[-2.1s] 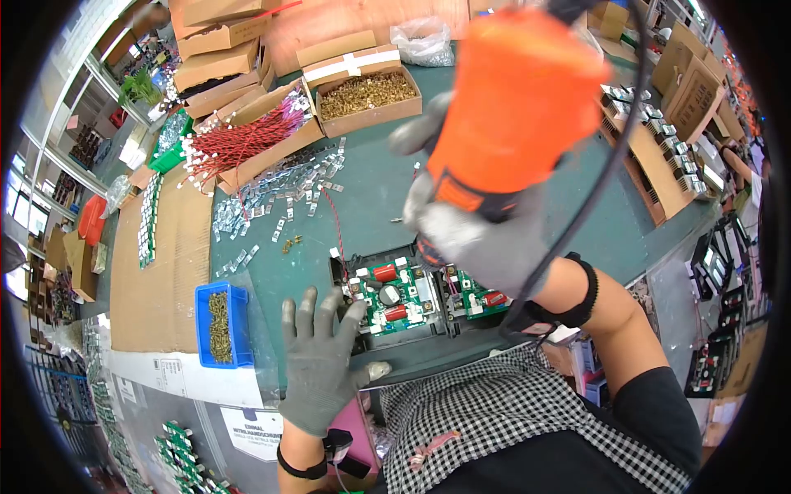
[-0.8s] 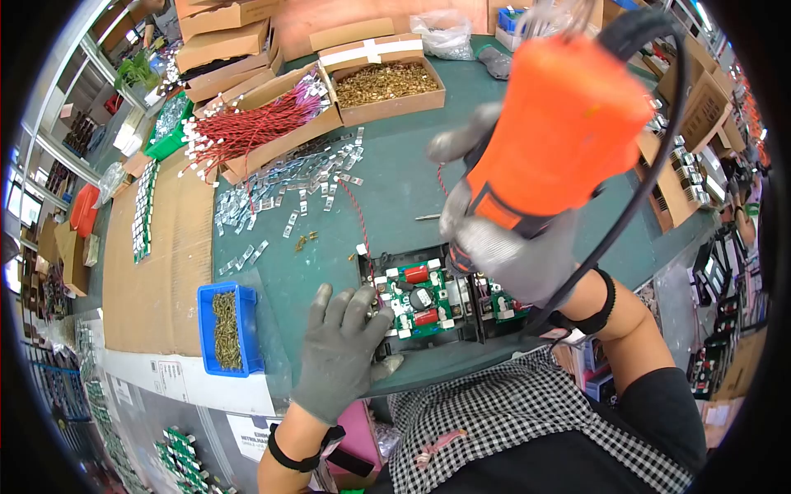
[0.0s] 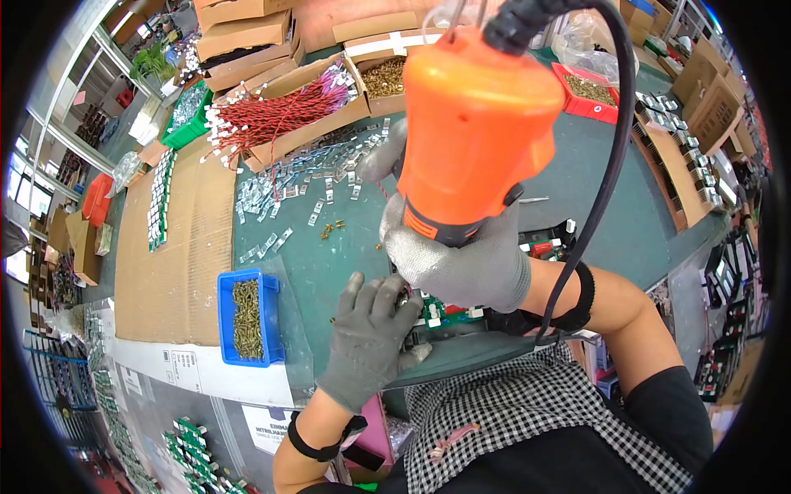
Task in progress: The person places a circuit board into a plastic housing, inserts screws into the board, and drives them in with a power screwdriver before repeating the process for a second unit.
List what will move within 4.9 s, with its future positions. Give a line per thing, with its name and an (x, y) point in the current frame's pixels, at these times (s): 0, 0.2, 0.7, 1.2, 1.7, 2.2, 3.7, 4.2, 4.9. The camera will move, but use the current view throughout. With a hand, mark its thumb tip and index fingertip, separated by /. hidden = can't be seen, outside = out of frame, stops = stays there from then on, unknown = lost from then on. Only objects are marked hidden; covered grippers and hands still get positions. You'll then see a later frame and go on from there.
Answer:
orange power screwdriver: (470, 148) (477, 143) (387, 156) (472, 36) stops
assembled black housing with circuit board: (439, 309) (439, 308) (445, 314) (481, 301) (470, 307) hidden (727, 325) hidden hidden
assembled black housing with circuit board: (544, 257) (544, 257) (544, 257) (544, 257) (582, 286) (618, 312) hidden hidden hidden
left hand: (422, 352)/(415, 302) (423, 353)/(415, 302) (431, 350)/(421, 298) (491, 292)/(521, 276) (492, 279)/(523, 267) (572, 331)/(598, 325) (730, 312)/(736, 311) unknown
right hand: (398, 201)/(388, 145) (380, 227)/(387, 144) (401, 229)/(402, 160) (660, 251)/(673, 197) (608, 304)/(611, 271) (638, 310)/(647, 295) unknown

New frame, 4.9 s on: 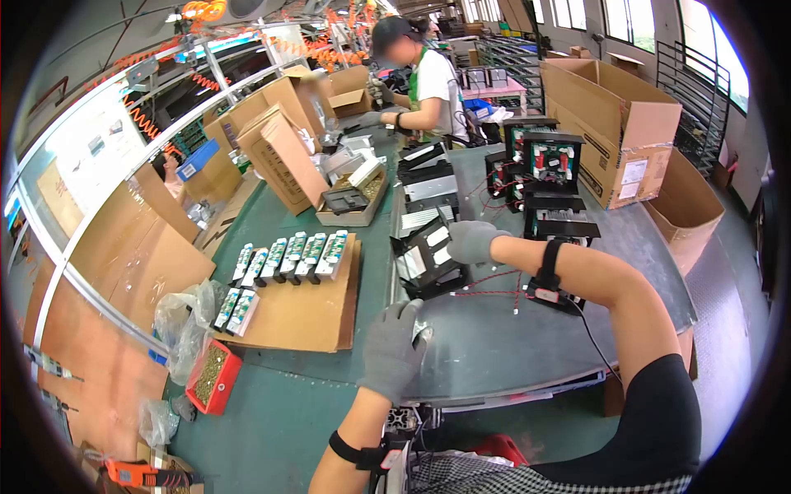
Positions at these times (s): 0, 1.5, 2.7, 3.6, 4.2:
black housing with white pads: (428, 257) hidden outside stops
black housing with white pads: (426, 219) (267, 460) outside outside outside
right hand: (446, 249)/(456, 241) (304, 463)/(292, 470) outside/(146, 458) unknown

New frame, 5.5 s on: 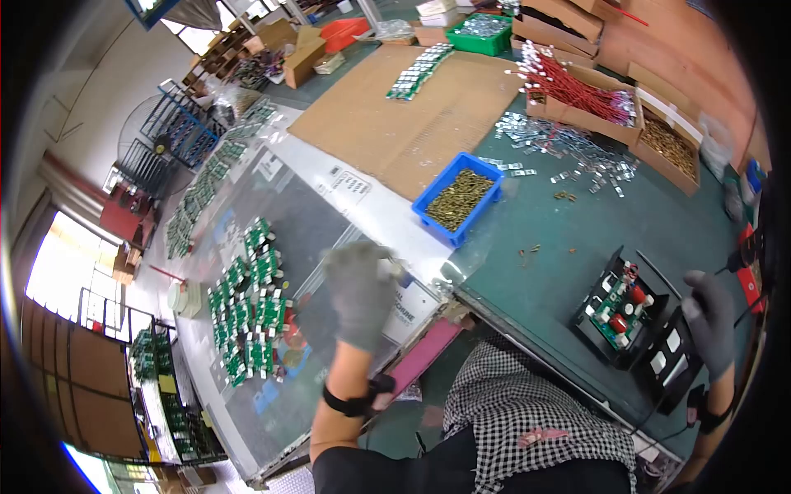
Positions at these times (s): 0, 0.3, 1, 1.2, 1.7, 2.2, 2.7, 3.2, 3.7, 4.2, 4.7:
green circuit board with red capacitors: (622, 306) (622, 306) (630, 298) (632, 299) stops
green circuit board with red capacitors: (266, 269) (255, 265) (594, 282) (700, 296) (712, 345) (728, 384) (710, 342) (679, 359) stops
left hand: (394, 272)/(389, 256) (279, 259)/(264, 261) (531, 266)/(534, 261) (631, 291)/(632, 280) (678, 323)/(687, 290) (685, 322)/(692, 304) (667, 334)/(674, 323) (625, 301)/(632, 281) (588, 297)/(587, 273) (576, 254)/(572, 242) (667, 331)/(695, 313)
right hand: (691, 309)/(694, 281) (692, 316)/(697, 288) (621, 350)/(635, 334) (673, 326)/(682, 323) (697, 357)/(711, 340) unknown

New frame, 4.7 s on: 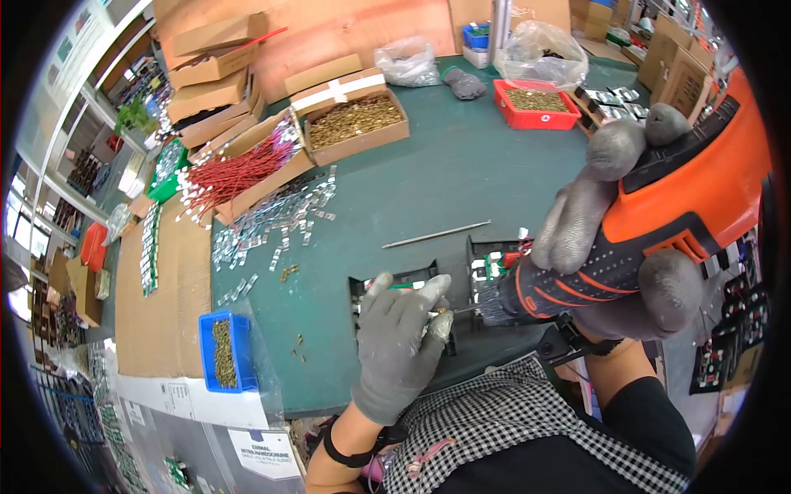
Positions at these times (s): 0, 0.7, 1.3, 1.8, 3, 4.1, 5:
orange power screwdriver: (643, 222) (692, 188) (644, 170) (625, 177) (655, 201) (583, 156) (614, 205)
black housing with white pads: (504, 274) (504, 274) (524, 275) (516, 278) (508, 283) stops
green circuit board with red capacitors: (501, 268) (501, 268) (519, 279) (515, 278) stops
left hand: (439, 317)/(447, 281) (509, 300)/(515, 253) (516, 313)/(502, 244) (503, 306)/(493, 240) (454, 295)/(458, 249) (487, 337)/(482, 286) (310, 272)/(297, 266)
right hand: (666, 292)/(631, 82) (646, 199)/(660, 112) (596, 197)/(612, 144) (583, 195)/(598, 147) (672, 253)/(658, 93) (517, 196)/(540, 138) (617, 214)/(614, 112)

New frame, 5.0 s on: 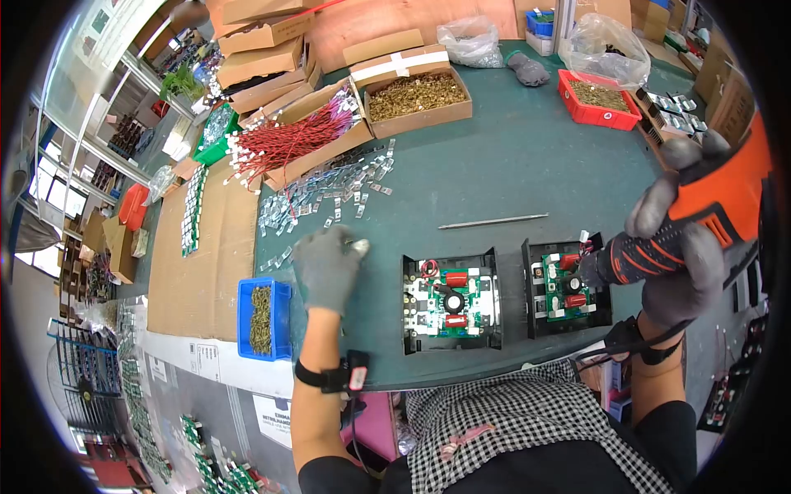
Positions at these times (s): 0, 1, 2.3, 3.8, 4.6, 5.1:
orange power screwdriver: (686, 222) (692, 242) (564, 179) (591, 231) (558, 240) (471, 179)
left hand: (361, 246)/(349, 238) (484, 308)/(492, 269) (443, 336)/(438, 311) (415, 306)/(402, 278) (412, 307)/(399, 276) (438, 347)/(426, 323)
right hand: (689, 233)/(691, 127) (635, 281)/(673, 144) (493, 229)/(514, 152) (513, 299)/(544, 132) (462, 320)/(509, 125) (407, 239)/(413, 158)

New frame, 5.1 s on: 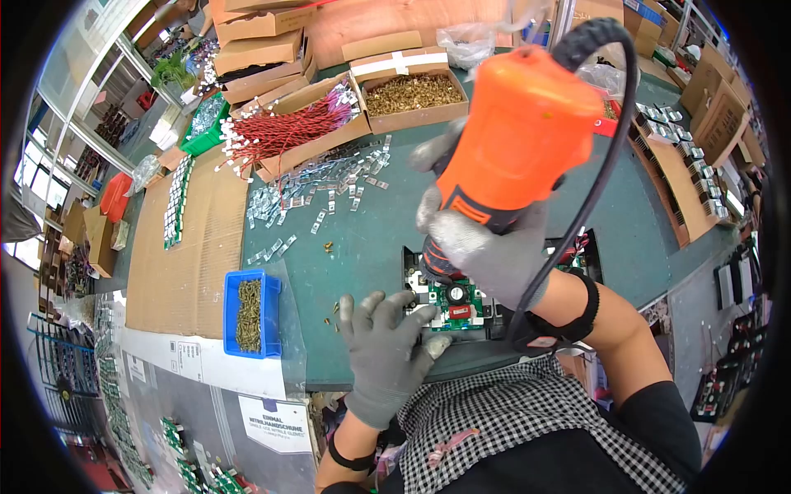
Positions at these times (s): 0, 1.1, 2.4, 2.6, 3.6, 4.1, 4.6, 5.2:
orange power screwdriver: (497, 161) (410, 161) (744, 275) (749, 279) (753, 267) (715, 235) (707, 234) (682, 239)
black housing with white pads: (575, 259) (575, 259) (575, 259) (575, 259) (575, 259) (584, 273) (581, 270) (567, 286)
green circuit board with red capacitors: (455, 296) (449, 313) (458, 288) stops
green circuit board with red capacitors: (570, 254) (570, 254) (570, 254) (570, 254) (570, 254) (580, 273) (578, 271) (568, 283)
left hand: (442, 338)/(430, 313) (438, 331)/(434, 314) (525, 324)/(518, 290) (531, 329)/(522, 293) (556, 321)/(544, 289) (560, 320)/(561, 292) (554, 309)/(557, 295) (398, 314)/(393, 304)
right hand: (431, 218)/(443, 138) (378, 228)/(391, 165) unknown

